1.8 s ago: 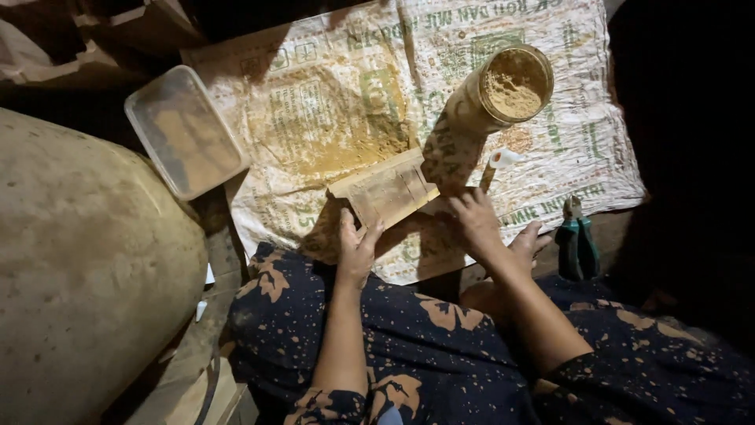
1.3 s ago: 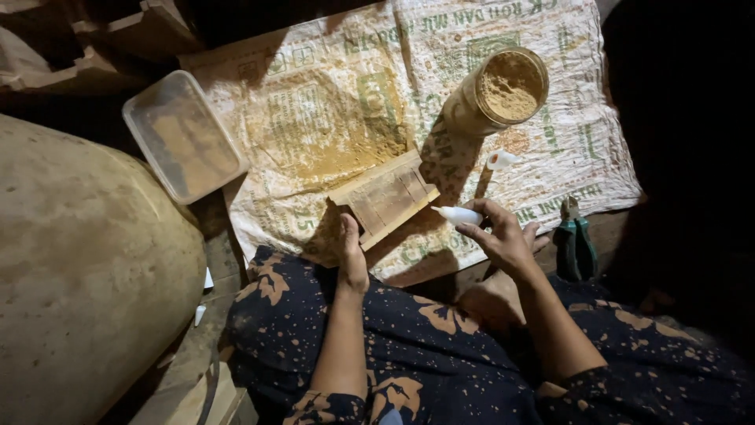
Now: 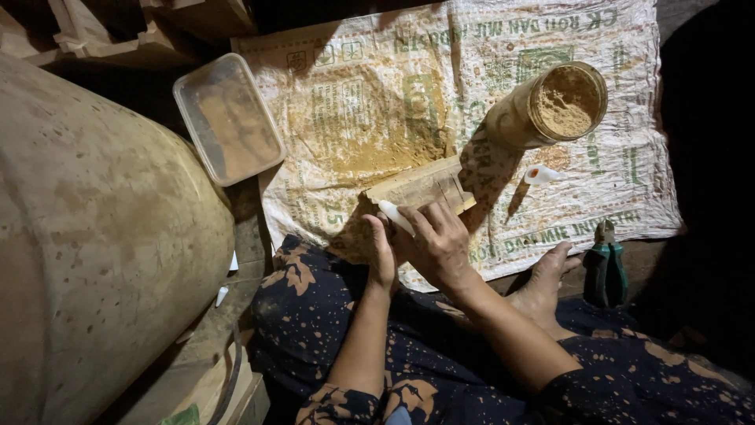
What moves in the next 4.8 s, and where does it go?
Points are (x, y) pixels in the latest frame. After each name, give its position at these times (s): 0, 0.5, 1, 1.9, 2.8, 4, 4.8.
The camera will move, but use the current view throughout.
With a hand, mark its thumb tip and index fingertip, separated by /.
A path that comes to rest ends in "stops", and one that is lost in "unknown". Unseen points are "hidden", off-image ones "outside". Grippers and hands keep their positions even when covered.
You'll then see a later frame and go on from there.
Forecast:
small white glue bottle: (396, 216) (394, 217) (398, 214) (416, 207) (436, 200) (457, 191) (504, 184)
left hand: (376, 211)/(405, 215) (374, 212)/(406, 204) (382, 212)/(397, 201) (372, 207)/(384, 200) (367, 217)/(375, 213) (369, 215)/(374, 212) (380, 213)/(372, 206)
right hand: (400, 220)/(400, 210) (396, 221)/(396, 210) (401, 219)/(405, 213) (418, 213)/(424, 208) (440, 205)/(444, 201) (462, 196)/(465, 191) (501, 194)/(517, 185)

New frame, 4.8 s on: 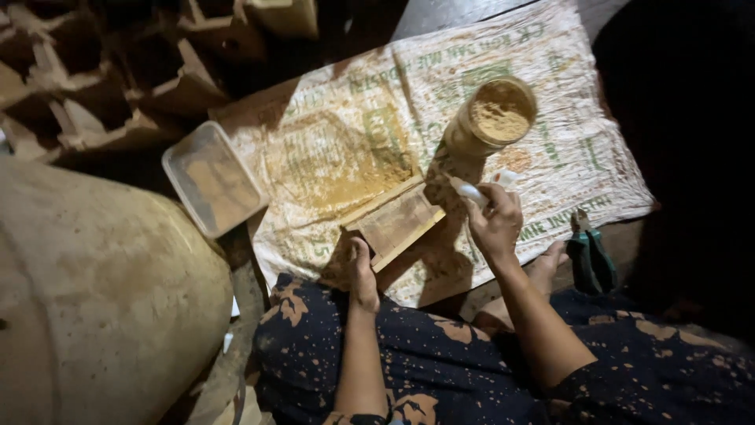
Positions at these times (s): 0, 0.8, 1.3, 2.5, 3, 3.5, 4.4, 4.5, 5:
small wooden box with keyhole cutout: (394, 223) (385, 219) (386, 219) (346, 207) (372, 203) (367, 187) (382, 223) stops
small white glue bottle: (470, 191) (436, 194) (434, 193) (539, 194) stops
left hand: (358, 237)/(354, 233) (396, 254)/(361, 237) (396, 256)/(365, 241) (316, 208)/(322, 215) (359, 209)/(350, 212) (372, 229)/(358, 235) (375, 226)/(359, 231) (376, 226)/(356, 234) (375, 225)/(351, 237)
right hand: (466, 201)/(478, 190) (446, 208)/(446, 193) (446, 212)/(444, 193) (537, 211)/(554, 189) (524, 137)/(525, 128) (491, 124)/(499, 127) (418, 200)/(422, 189) (420, 200)/(425, 188) (426, 196)/(426, 183)

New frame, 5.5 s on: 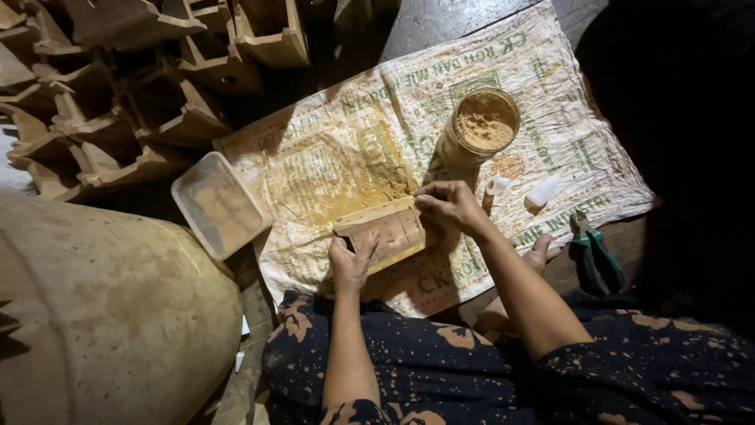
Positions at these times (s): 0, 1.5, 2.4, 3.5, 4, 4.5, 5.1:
right hand: (417, 202)/(415, 198) (421, 216)/(422, 207) (412, 209)/(414, 197) (466, 141)/(468, 148) (472, 142)/(471, 149) (411, 209)/(408, 183) (480, 128)/(481, 132)

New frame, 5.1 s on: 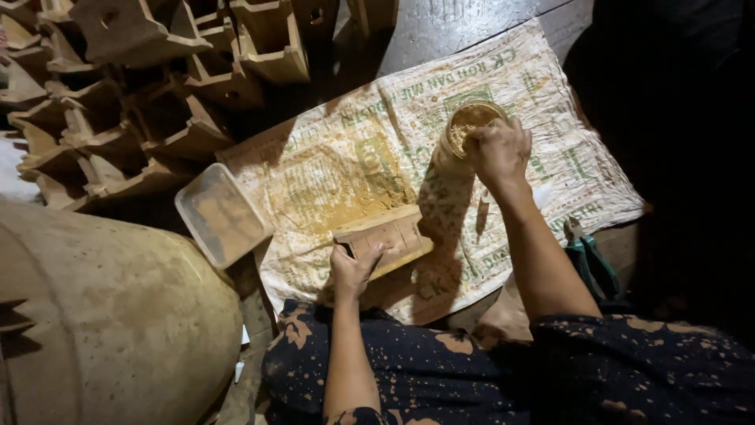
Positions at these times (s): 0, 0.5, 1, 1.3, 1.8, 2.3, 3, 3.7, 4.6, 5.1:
right hand: (471, 139)/(472, 142) (422, 213)/(423, 207) (395, 224)/(401, 212) (399, 227)/(400, 212) (401, 215)/(398, 200) (475, 141)/(476, 139) (405, 217)/(406, 221) (382, 254)/(385, 229) (373, 252)/(373, 223) (374, 253)/(371, 230)

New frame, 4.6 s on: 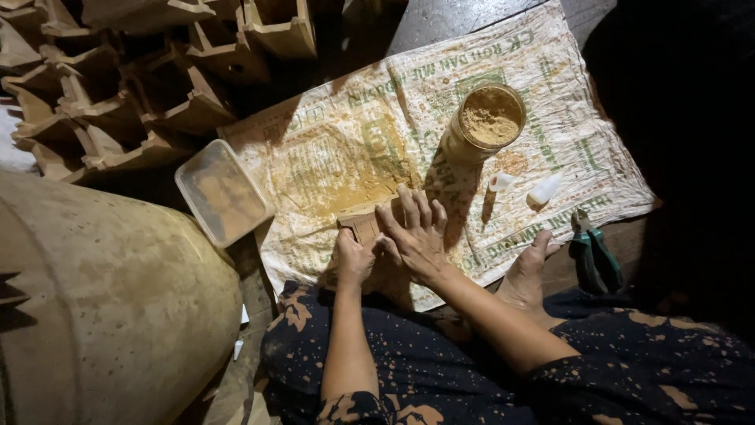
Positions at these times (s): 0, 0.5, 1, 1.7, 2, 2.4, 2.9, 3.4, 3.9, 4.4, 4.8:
small wooden box with keyhole cutout: (382, 230) (382, 229) (382, 228) (392, 225) stops
left hand: (377, 237)/(358, 245) (379, 237)/(362, 244) (377, 235)/(360, 240) (392, 234)/(373, 240) (395, 236)/(378, 235) (395, 245)/(377, 238) (387, 248)/(377, 243) (389, 237)/(378, 238) (402, 242)/(384, 239) (405, 243)/(379, 241) (394, 246)/(379, 236)
right hand: (377, 235)/(379, 206) (378, 236)/(376, 213) (379, 236)/(375, 212) (485, 129)/(488, 134) (489, 122)/(491, 129) (403, 209)/(407, 210) (377, 233)/(376, 210) (375, 238)/(373, 216) (401, 180)/(407, 170) (488, 125)/(491, 127) (402, 209)/(404, 203)

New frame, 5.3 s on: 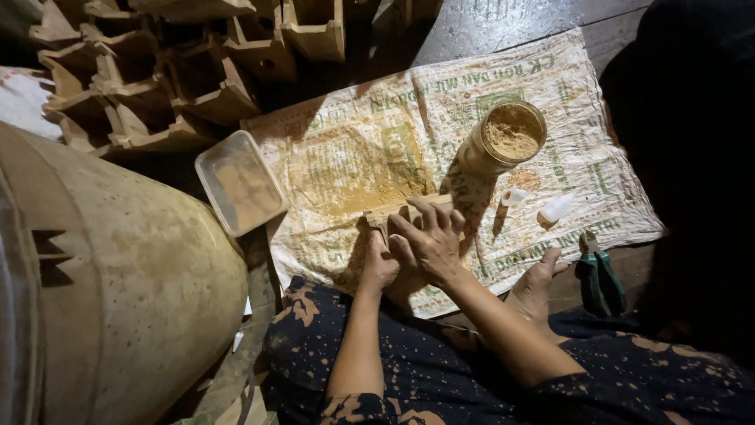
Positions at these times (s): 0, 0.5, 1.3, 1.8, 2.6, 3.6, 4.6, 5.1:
left hand: (399, 248)/(391, 232) (403, 245)/(392, 238) (405, 255)/(390, 241) (404, 248)/(386, 249) (412, 243)/(401, 237) (409, 244)/(395, 239) (410, 242)/(389, 234) (411, 243)/(387, 241)
right hand: (396, 234)/(393, 215) (380, 234)/(377, 214) (406, 235)/(403, 213) (406, 211)/(409, 188) (467, 207)/(468, 200) (449, 209)/(451, 200) (492, 176)/(484, 173) (501, 156)/(506, 160)

